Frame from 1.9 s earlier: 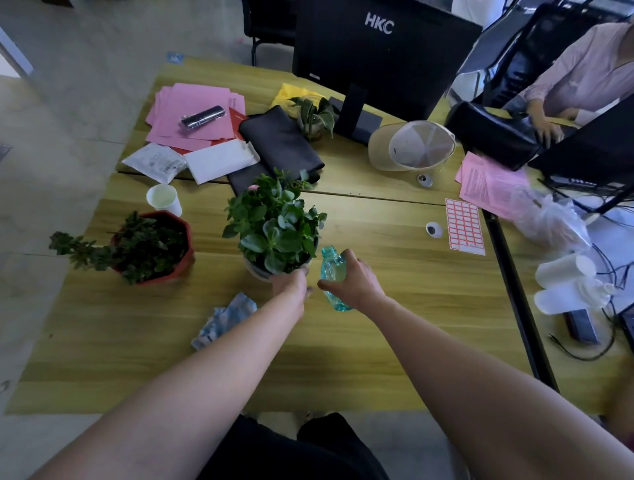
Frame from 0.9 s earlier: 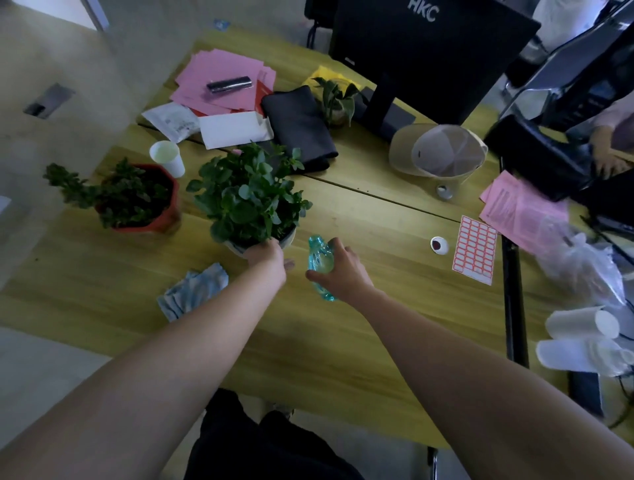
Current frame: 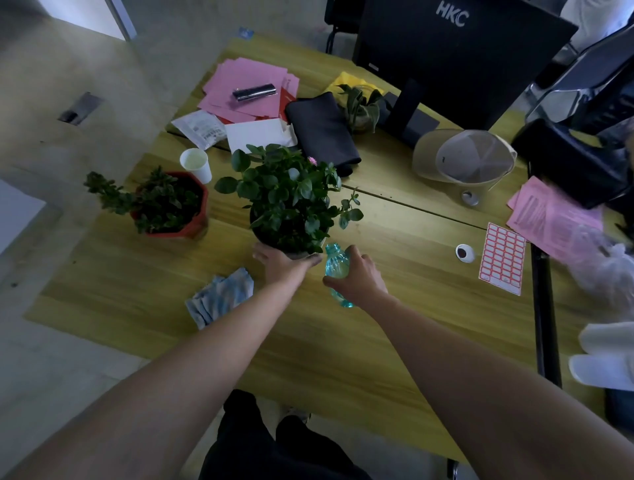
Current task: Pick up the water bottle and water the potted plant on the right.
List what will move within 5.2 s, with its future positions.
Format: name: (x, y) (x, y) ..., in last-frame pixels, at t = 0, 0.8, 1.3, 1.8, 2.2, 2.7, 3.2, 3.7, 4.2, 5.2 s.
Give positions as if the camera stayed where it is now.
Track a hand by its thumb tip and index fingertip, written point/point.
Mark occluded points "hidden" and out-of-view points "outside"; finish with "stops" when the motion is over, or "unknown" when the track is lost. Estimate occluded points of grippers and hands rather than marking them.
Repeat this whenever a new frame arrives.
left hand: (327, 256)/(262, 239) (304, 222)/(273, 245) stops
right hand: (323, 280)/(345, 254) (316, 275)/(337, 249) stops

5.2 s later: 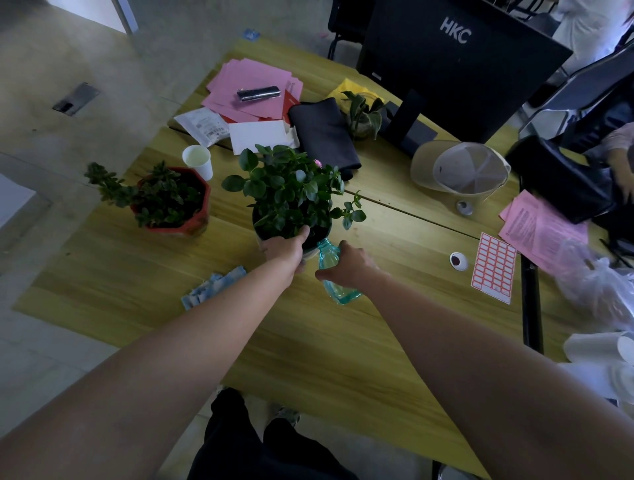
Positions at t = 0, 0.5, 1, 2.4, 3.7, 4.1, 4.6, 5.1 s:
teal transparent water bottle: (336, 272) (337, 273) (341, 277) (337, 278) (310, 272) stops
left hand: (308, 224)/(278, 242) (309, 224)/(278, 242) (318, 252)/(279, 255) (257, 230)/(263, 223) (245, 228)/(245, 197) (243, 226)/(246, 196) (240, 222)/(244, 192) (237, 221)/(242, 193)
right hand: (317, 273)/(340, 253) (320, 273)/(344, 250) (323, 277)/(347, 255) (319, 273)/(350, 255) (290, 266)/(324, 245) (288, 265)/(324, 241) stops

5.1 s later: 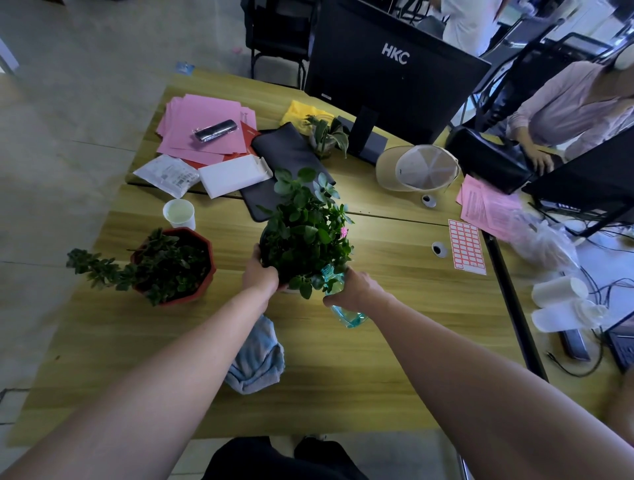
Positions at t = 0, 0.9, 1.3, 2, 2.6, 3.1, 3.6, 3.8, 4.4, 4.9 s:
teal transparent water bottle: (342, 298) (344, 298) (344, 297) (344, 298) (344, 298) (343, 299) (339, 299) (339, 298) (362, 303) (370, 307)
left hand: (265, 274)/(257, 243) (266, 272)/(256, 241) (267, 273)/(259, 241) (267, 273)/(258, 242) (266, 273)/(257, 243) (267, 273)/(259, 243) (267, 278)/(259, 246) (272, 281)/(270, 264) (311, 308)/(311, 308) (321, 317)/(323, 316)
right hand: (324, 300)/(340, 269) (324, 301)/(339, 271) (324, 300)/(338, 271) (323, 300)/(338, 271) (323, 301)/(338, 270) (323, 301)/(339, 270) (325, 303)/(340, 271) (325, 303)/(340, 273) (357, 313)/(366, 288) (368, 315)/(372, 291)

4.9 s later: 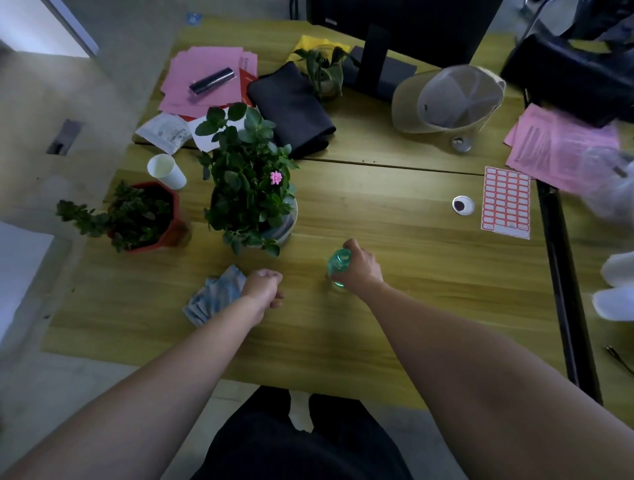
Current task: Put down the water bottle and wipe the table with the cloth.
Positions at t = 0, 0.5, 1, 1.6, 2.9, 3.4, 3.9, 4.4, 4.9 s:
teal transparent water bottle: (342, 268) (344, 273) (356, 272) stops
blue-grey cloth: (217, 298) (217, 298) (217, 298) (208, 305) (223, 257) (207, 266) (174, 287) (140, 281) (103, 277)
left hand: (278, 275)/(281, 274) (270, 289)/(276, 289) (227, 293)/(231, 296) (124, 303)/(127, 300) (134, 331)/(147, 291) (134, 330)/(142, 300) (133, 327)/(121, 313) (125, 337)/(101, 317) (125, 340)/(85, 312)
right hand: (333, 277)/(345, 251) (331, 289)/(367, 253) (275, 302)/(288, 308) (172, 312)/(203, 283) (195, 267)/(204, 243) (179, 279)/(185, 255) (146, 304)/(148, 278) (113, 301)/(112, 276) (80, 297)/(70, 278)

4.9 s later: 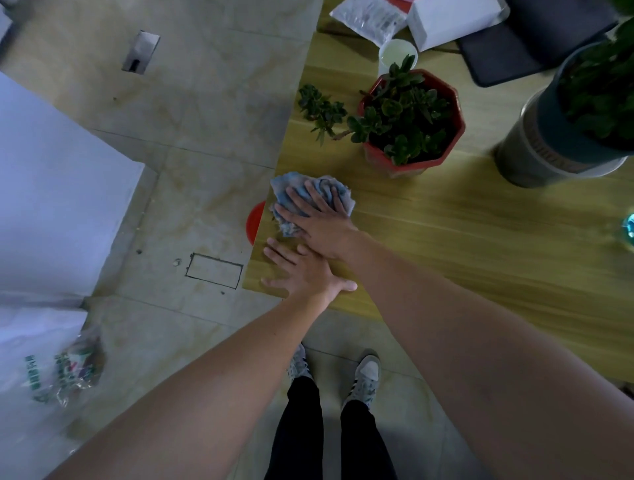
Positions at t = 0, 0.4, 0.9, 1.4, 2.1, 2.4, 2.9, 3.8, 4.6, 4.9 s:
blue-grey cloth: (312, 204) (284, 200) (350, 201) (420, 219) (467, 192) (472, 169) (473, 164) (528, 242) (576, 217) (585, 208)
left hand: (356, 285)/(291, 246) (313, 252)/(283, 236) (357, 288)/(291, 242) (380, 288)/(359, 232) (390, 284)/(380, 213) (389, 281)/(385, 207) (388, 282)/(387, 208) (429, 289)/(443, 213) (455, 287)/(473, 211) (452, 287)/(472, 212)
right hand: (294, 225)/(278, 200) (265, 218)/(246, 199) (330, 220)/(322, 192) (391, 239)/(391, 206) (433, 203)/(441, 173) (439, 179)/(447, 152) (439, 173)/(447, 145) (485, 246)/(499, 216) (534, 211)/(558, 189) (543, 202)/(568, 180)

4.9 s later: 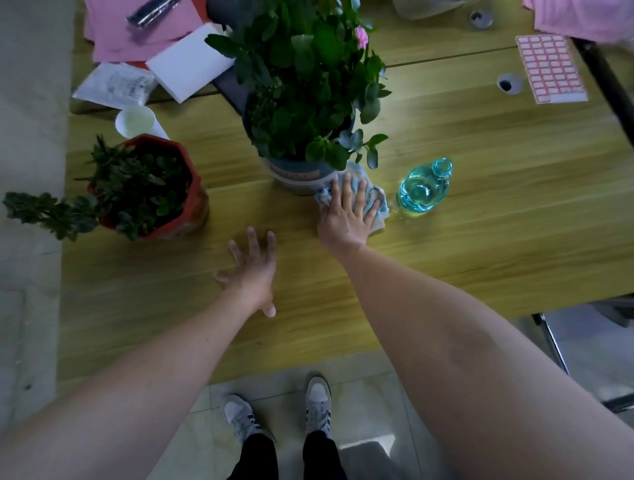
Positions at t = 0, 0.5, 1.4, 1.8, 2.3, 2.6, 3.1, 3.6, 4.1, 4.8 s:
blue-grey cloth: (353, 198) (360, 188) (330, 231) (284, 234) (252, 205) (248, 197) (246, 243) (269, 288) (382, 247) (324, 253)
left hand: (275, 316)/(271, 236) (275, 313)/(270, 234) (270, 318)/(251, 242) (210, 327)/(186, 251) (211, 326)/(188, 249) (211, 324)/(186, 248) (210, 328)/(187, 252) (218, 327)/(188, 255) (255, 317)/(249, 246) (247, 318)/(227, 260)
right hand: (326, 203)/(339, 176) (335, 192)/(343, 169) (303, 243)/(313, 211) (257, 251)/(261, 218) (230, 223)/(230, 190) (221, 215)/(224, 184) (222, 267)/(220, 234) (250, 312)/(242, 279) (357, 258)/(364, 227) (297, 264)/(307, 232)

